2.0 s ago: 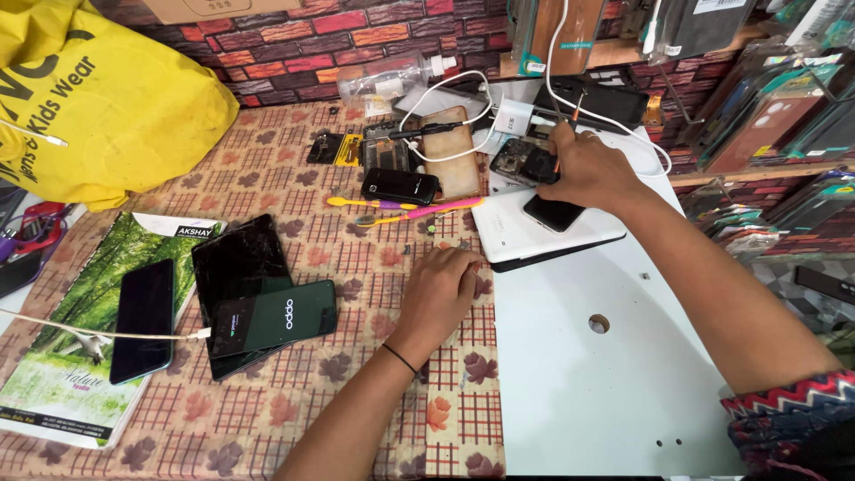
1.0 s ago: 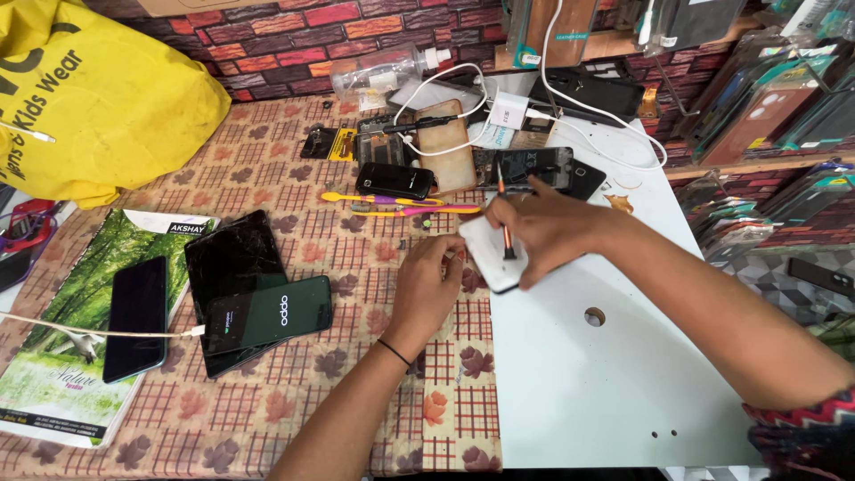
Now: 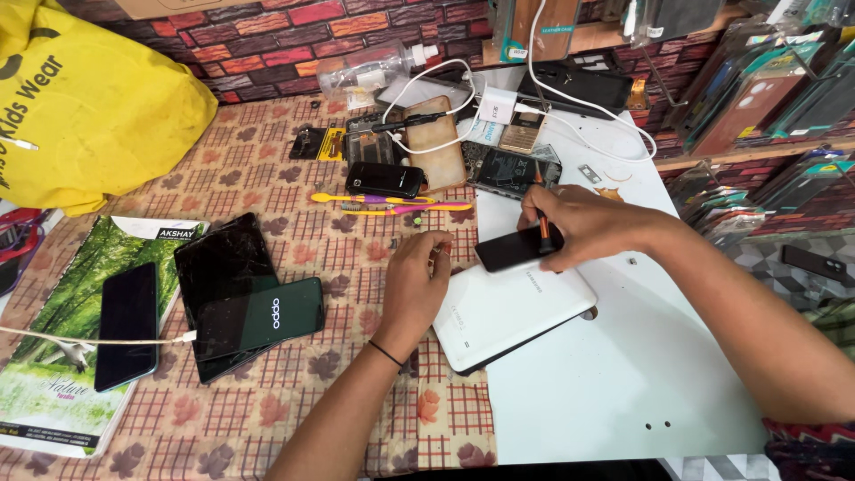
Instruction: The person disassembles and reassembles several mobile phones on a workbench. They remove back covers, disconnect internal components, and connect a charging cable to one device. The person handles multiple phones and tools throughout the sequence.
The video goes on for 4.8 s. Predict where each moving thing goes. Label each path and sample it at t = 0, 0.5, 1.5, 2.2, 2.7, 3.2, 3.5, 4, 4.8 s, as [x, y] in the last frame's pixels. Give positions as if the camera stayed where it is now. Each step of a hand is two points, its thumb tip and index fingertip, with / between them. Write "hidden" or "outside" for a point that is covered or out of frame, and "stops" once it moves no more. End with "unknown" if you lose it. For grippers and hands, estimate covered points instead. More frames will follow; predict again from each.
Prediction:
orange and black screwdriver: [542, 211] [567, 146] [575, 157] [469, 306] [463, 303] [461, 304] [461, 304] [464, 304] [315, 390]
black phone with silver rim: [518, 247] [516, 197] [551, 166] [568, 181] stops
left hand: [444, 253]/[447, 240] [444, 254]/[446, 241] [443, 258]/[447, 245] [392, 237]/[394, 220] [250, 344]/[246, 273] [268, 360]/[263, 290] [264, 360]/[265, 288] [262, 366]/[247, 288] [235, 323]/[234, 293]
right hand: [547, 263]/[532, 217] [538, 196]/[554, 161] [526, 195]/[554, 164] [449, 342]/[437, 302] [444, 336]/[442, 307] [444, 337]/[443, 309] [444, 338]/[444, 309] [446, 341]/[440, 303] [321, 404]/[316, 390]

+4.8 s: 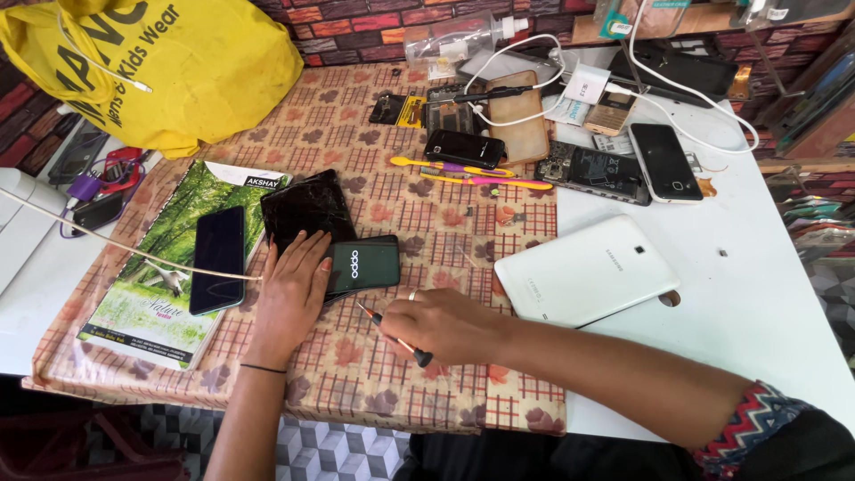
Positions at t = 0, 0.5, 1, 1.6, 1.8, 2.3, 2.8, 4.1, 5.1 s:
orange and black screwdriver: [395, 335] [399, 350] [444, 298] [415, 257] [412, 258] [415, 260] [409, 247] [420, 241] [587, 255]
black Oppo phone: [339, 266] [341, 267] [339, 264] [337, 264] [335, 264] [331, 267] [327, 264] [316, 257] [317, 260]
white charging cable: [131, 249] [131, 249] [142, 252] [131, 249] [133, 250] [132, 255] [123, 259] [112, 273] [191, 283]
left hand: [325, 264]/[325, 236] [271, 259]/[276, 237] [226, 263]/[223, 253] [237, 259]/[233, 256] [238, 259]/[236, 259] [236, 262]/[231, 263] [243, 260]/[237, 260] [264, 264]/[261, 258] [316, 280]/[319, 246]
right hand: [400, 349]/[396, 335] [407, 355]/[390, 344] [442, 325]/[426, 311] [405, 272]/[401, 250] [399, 272]/[399, 251] [401, 271]/[400, 252] [393, 268]/[390, 244] [402, 258]/[405, 237] [561, 278]/[567, 263]

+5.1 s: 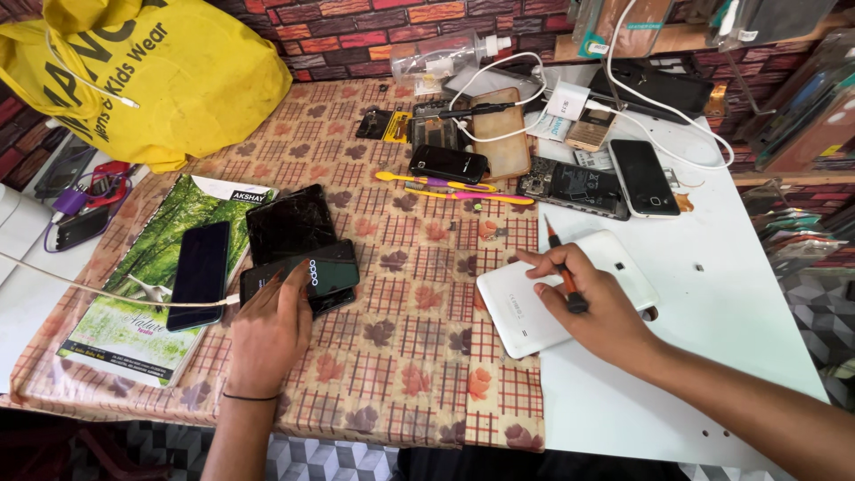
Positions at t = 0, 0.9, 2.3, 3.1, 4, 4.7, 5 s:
orange and black screwdriver: [564, 269] [625, 241] [654, 238] [654, 244] [657, 233] [645, 256] [626, 253]
white Samsung tablet back cover: [566, 293] [569, 292] [574, 291] [574, 290] [557, 309] [565, 289] [528, 278]
black tablet body with white battery: [566, 295] [569, 295] [575, 295] [575, 294] [557, 310] [565, 292] [527, 281]
left hand: [299, 296]/[301, 262] [543, 349]/[515, 265] [552, 358]/[534, 262] [559, 357]/[534, 262] [558, 278]/[512, 250] [532, 280]/[502, 234] [501, 262]/[472, 219]
right hand: [540, 292]/[545, 277] [599, 258]/[610, 244] [627, 238]/[637, 225] [632, 241]/[648, 234] [623, 295]/[644, 250] [614, 270]/[625, 256] [605, 273]/[609, 253]

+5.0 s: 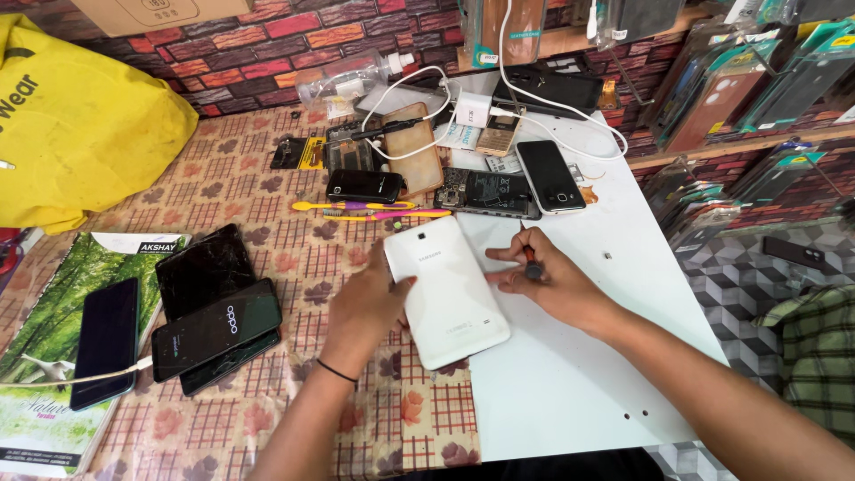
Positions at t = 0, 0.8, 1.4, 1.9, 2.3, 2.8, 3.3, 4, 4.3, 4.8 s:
orange and black screwdriver: [529, 254] [525, 252] [524, 247] [500, 258] [496, 290] [517, 258] [525, 268] [480, 302] [486, 305] [493, 315]
white Samsung tablet back cover: [446, 291] [444, 292] [439, 288] [434, 292] [441, 298] [453, 272] [438, 274] stops
black tablet body with white battery: [446, 294] [444, 294] [441, 291] [436, 294] [441, 300] [453, 274] [437, 277] [431, 272] stops
left hand: [412, 281]/[381, 242] [420, 290]/[374, 241] [415, 290]/[374, 239] [411, 298]/[379, 233] [418, 295]/[375, 230] [377, 247]/[418, 249] [373, 250]/[430, 246] [366, 253]/[421, 238] [367, 253]/[421, 239] [370, 256]/[426, 245]
right hand: [513, 275]/[514, 256] [523, 241]/[507, 261] [523, 233]/[499, 255] [499, 246]/[476, 269] [467, 311]/[476, 272] [491, 291]/[504, 255] [509, 274]/[498, 268] [447, 368]/[467, 321] [448, 365]/[472, 320] [452, 366]/[482, 327]

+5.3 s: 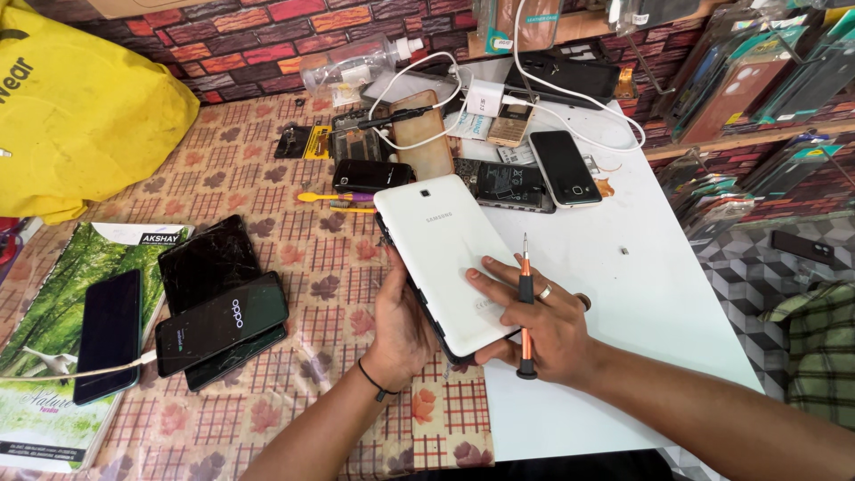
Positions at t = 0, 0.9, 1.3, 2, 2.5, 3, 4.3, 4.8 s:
orange and black screwdriver: [526, 307] [624, 258] [638, 244] [597, 250] [576, 242] [559, 245] [540, 270] [563, 252]
white Samsung tablet back cover: [452, 263] [534, 192] [539, 202] [500, 235] [490, 249] [479, 246] stops
black tablet body with white battery: [448, 270] [456, 271] [451, 265] [396, 241] [363, 234] [363, 235] [450, 272] [470, 286]
blue circuit board: hidden [424, 274] [417, 270] [369, 260] [339, 253] [338, 254] [419, 277] [435, 285]
left hand: [388, 249]/[441, 238] [396, 246]/[442, 233] [417, 253]/[450, 241] [349, 235]/[379, 212] [318, 234]/[344, 207] [315, 235]/[340, 208] [395, 248]/[437, 237] [456, 288]/[466, 268]
right hand: [478, 359]/[514, 320] [613, 234]/[601, 239] [625, 214]/[595, 211] [581, 227]/[556, 231] [562, 233]/[552, 237] [528, 247]/[548, 233] [506, 270]/[524, 266] [521, 265]/[547, 256]

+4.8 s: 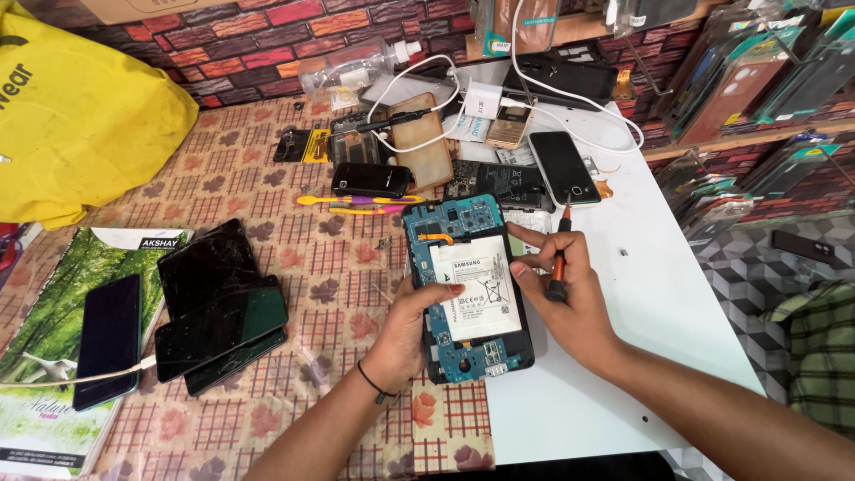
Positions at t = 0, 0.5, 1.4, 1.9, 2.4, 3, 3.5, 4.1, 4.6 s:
orange and black screwdriver: [560, 254] [569, 261] [559, 288] [560, 289] [570, 250] [566, 252] [591, 239] [573, 239] [531, 259]
black tablet body with white battery: [468, 289] [487, 308] [497, 319] [497, 319] [493, 316] [486, 323] [491, 325] [372, 240] [369, 239]
blue circuit board: [433, 287] [454, 302] [463, 308] [461, 306] [457, 306] [451, 306] [457, 288] [465, 284] [446, 312]
left hand: [454, 290]/[463, 270] [476, 310]/[482, 288] [487, 324]/[497, 306] [483, 318]/[493, 303] [478, 311]/[491, 296] [434, 264]/[483, 278] [420, 260]/[489, 286] [293, 236]/[345, 205] [306, 236]/[342, 208]
right hand: [518, 267]/[544, 258] [515, 279]/[551, 270] [519, 288]/[543, 292] [521, 284]/[542, 289] [509, 281]/[551, 259] [510, 274]/[553, 256] [530, 253]/[571, 243] [525, 247]/[557, 240] [495, 287]/[525, 270]

